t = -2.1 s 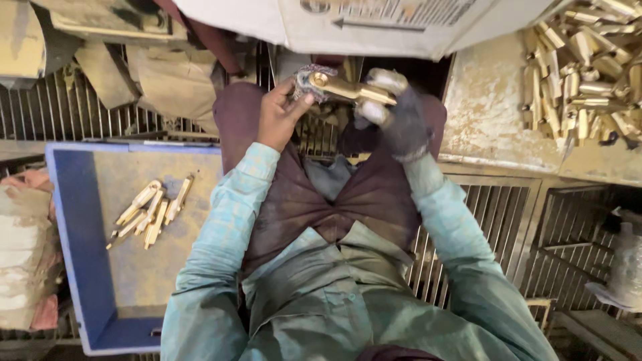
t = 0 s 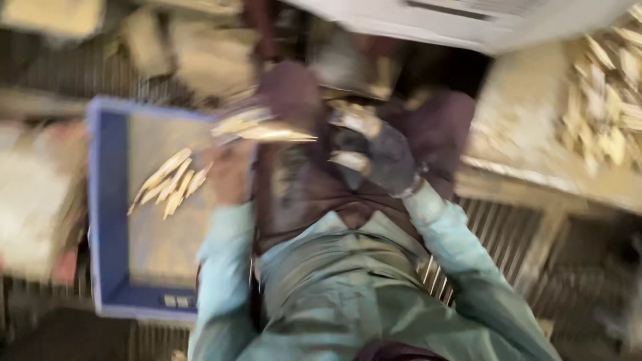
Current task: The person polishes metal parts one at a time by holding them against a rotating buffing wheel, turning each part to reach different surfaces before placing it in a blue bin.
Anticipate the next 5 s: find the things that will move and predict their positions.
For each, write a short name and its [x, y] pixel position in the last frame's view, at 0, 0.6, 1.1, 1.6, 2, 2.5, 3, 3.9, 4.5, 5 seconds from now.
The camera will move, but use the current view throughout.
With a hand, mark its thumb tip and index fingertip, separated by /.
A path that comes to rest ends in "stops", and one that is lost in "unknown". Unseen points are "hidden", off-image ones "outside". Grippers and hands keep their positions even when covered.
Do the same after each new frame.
brass metal part: [269, 132] [198, 183] hidden hidden hidden hidden hidden hidden hidden hidden
brass metal part: hidden hidden [544, 87] [405, 121] [353, 127] [342, 87] [336, 79] [350, 113] [343, 74] [338, 75]
multicolored cloth rag: [239, 122] [181, 178] [256, 110] [359, 117] [348, 101] [339, 71] [329, 69] [338, 108] [340, 61] [334, 67]
left hand: [249, 145]/[246, 138] [191, 181]/[180, 178] [255, 118]/[249, 102] [351, 126]/[355, 109] [341, 112]/[340, 89] [337, 72]/[338, 67] [329, 63]/[333, 64] [350, 116]/[337, 100] [333, 68]/[337, 58] [331, 65]/[335, 63]
right hand: [341, 156]/[346, 117] [562, 50]/[578, 48] [538, 105]/[556, 99] [406, 152]/[429, 110] [344, 168]/[334, 149] [330, 113]/[332, 103] [327, 92]/[323, 93] [346, 156]/[351, 104] [332, 102]/[330, 86] [330, 83]/[323, 84]

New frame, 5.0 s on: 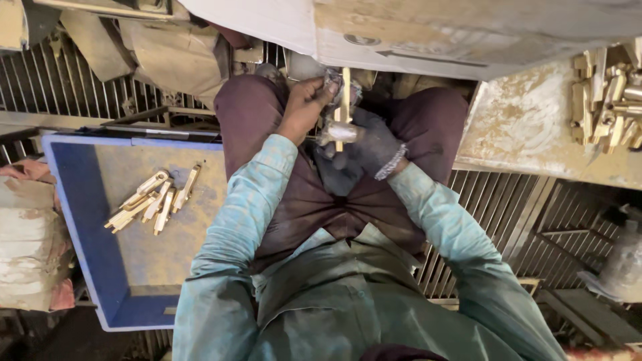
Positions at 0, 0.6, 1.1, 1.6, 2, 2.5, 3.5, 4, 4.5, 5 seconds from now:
brass metal part: [344, 105] [340, 114] [362, 168] [343, 86] [341, 78] [341, 66] [361, 71] [366, 79] [372, 88] [361, 73]
multicolored cloth rag: [339, 87] [335, 91] [335, 150] [302, 59] [299, 52] [297, 45] [332, 82] [330, 83] [322, 89] [319, 85]
left hand: [336, 86]/[341, 82] [324, 93]/[334, 88] [336, 167]/[331, 142] [312, 59]/[310, 44] [302, 57]/[288, 36] [307, 41]/[303, 30] [328, 78]/[329, 69] [324, 72]/[324, 69] [321, 101]/[317, 82] [318, 94]/[317, 78]
right hand: [336, 125]/[327, 119] [334, 158]/[320, 140] [361, 204]/[378, 167] [344, 112]/[336, 90] [334, 84]/[344, 89] [343, 84]/[339, 84] [389, 77]/[394, 64] [392, 69]/[391, 53] [381, 104]/[403, 70] [381, 97]/[372, 85]

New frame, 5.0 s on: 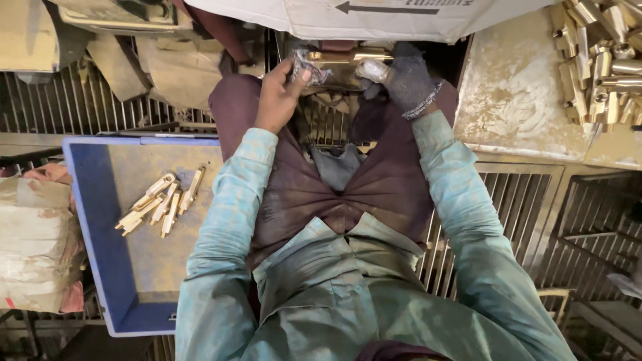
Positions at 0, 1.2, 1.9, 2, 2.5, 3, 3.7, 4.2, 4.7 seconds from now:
brass metal part: [349, 56] [351, 63] [339, 59] [338, 61] [345, 76] [354, 97] [346, 60] [349, 58] [316, 116]
multicolored cloth rag: [309, 68] [307, 67] [312, 70] [314, 70] [311, 67] [315, 91] [323, 69] [327, 68] [284, 100]
left hand: [308, 76]/[308, 62] [310, 79]/[305, 59] [310, 65]/[312, 61] [309, 62]/[311, 63] [307, 57]/[307, 56] [310, 102]/[311, 81] [319, 65]/[324, 59] [322, 61]/[329, 60] [277, 125]/[273, 98]
right hand: [370, 79]/[361, 69] [369, 81]/[381, 52] [378, 63]/[368, 52] [380, 59]/[371, 47] [379, 69]/[376, 54] [369, 118]/[386, 89] [389, 72]/[381, 60] [387, 73]/[386, 80] [330, 141]/[340, 110]

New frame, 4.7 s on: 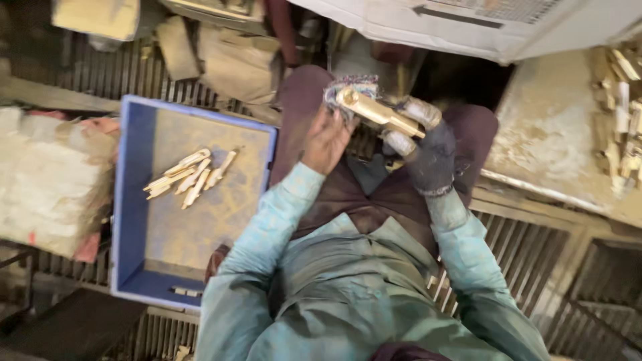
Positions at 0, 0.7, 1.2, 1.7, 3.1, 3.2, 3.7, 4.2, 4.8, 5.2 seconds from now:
brass metal part: [379, 112] [251, 156] hidden hidden hidden hidden hidden hidden hidden hidden
brass metal part: hidden hidden outside [543, 132] [400, 89] [401, 91] [402, 85] [418, 109] [396, 88] [403, 84]
multicolored cloth rag: [350, 94] [235, 166] [221, 153] [391, 127] [399, 81] [399, 83] [397, 80] [404, 103] [392, 72] [392, 76]
left hand: [338, 115]/[340, 91] [252, 163]/[241, 158] [268, 134]/[256, 128] [381, 136]/[387, 125] [397, 73]/[399, 75] [394, 74]/[396, 79] [388, 74]/[395, 77] [405, 119]/[398, 93] [394, 74]/[397, 72] [394, 72]/[396, 76]
right hand: [390, 135]/[406, 109] [611, 144]/[636, 127] [628, 153]/outside [542, 173]/[532, 136] [388, 102]/[386, 96] [393, 96]/[386, 100] [404, 85]/[389, 89] [396, 140]/[415, 103] [381, 109]/[381, 99] [398, 96]/[387, 87]

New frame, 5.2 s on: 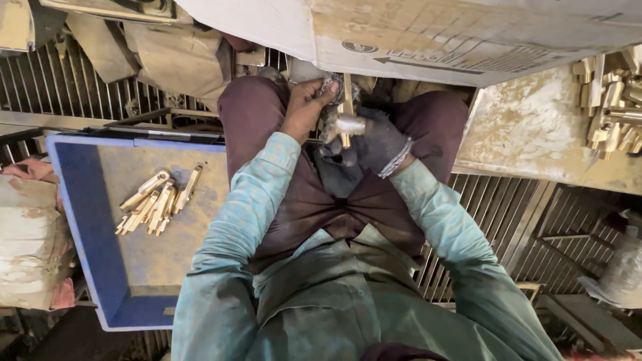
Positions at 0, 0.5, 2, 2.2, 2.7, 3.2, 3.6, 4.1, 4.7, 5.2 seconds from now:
brass metal part: [347, 106] [353, 132] [347, 89] [347, 88] [367, 132] [348, 90] [347, 91] [357, 138] [349, 76] [344, 72]
multicolored cloth rag: [336, 90] [339, 102] hidden hidden [313, 112] [293, 61] [300, 85] [310, 120] [316, 81] [315, 81]
left hand: [337, 87]/[340, 88] [335, 105]/[343, 98] [302, 62]/[281, 44] [300, 60]/[290, 43] [316, 132]/[306, 98] [301, 62]/[299, 55] [296, 58]/[278, 41] [308, 141]/[303, 111] [316, 81]/[320, 74] [317, 71]/[320, 74]
right hand: [343, 134]/[330, 120] [354, 162]/[336, 152] [345, 92]/[349, 101] [349, 96]/[349, 97] [387, 156]/[400, 124] [359, 112]/[352, 98] [364, 101]/[351, 99] [375, 162]/[381, 134] [383, 81]/[381, 70] [393, 78]/[392, 59]

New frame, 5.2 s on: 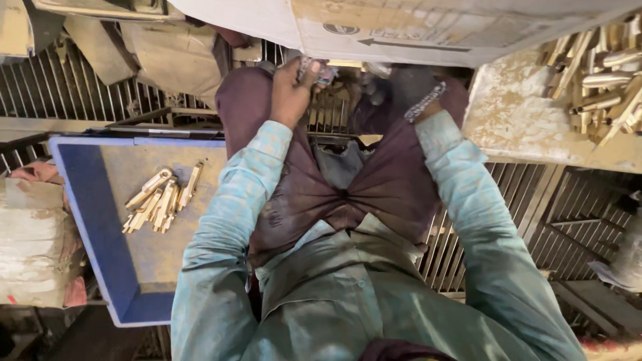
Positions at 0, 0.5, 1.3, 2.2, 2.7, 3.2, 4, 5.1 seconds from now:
brass metal part: [346, 64] [370, 86] [345, 67] [377, 88] [352, 77] [352, 69] [383, 107] [379, 105]
multicolored cloth rag: [317, 73] [317, 81] [314, 75] [325, 81] [322, 85] [321, 78] [333, 97] [349, 86]
left hand: [319, 63]/[322, 66] [318, 103]/[306, 70] [314, 66]/[314, 58] [327, 103]/[316, 71] [325, 82]/[324, 78] [325, 74]/[321, 70] [333, 116]/[330, 83] [341, 106]/[330, 80]
right hand: [395, 69]/[394, 49] [393, 108]/[405, 68] [392, 71]/[391, 53] [395, 113]/[408, 80] [379, 72]/[378, 66] [383, 67]/[383, 55] [400, 127]/[409, 102] [409, 138]/[395, 115]

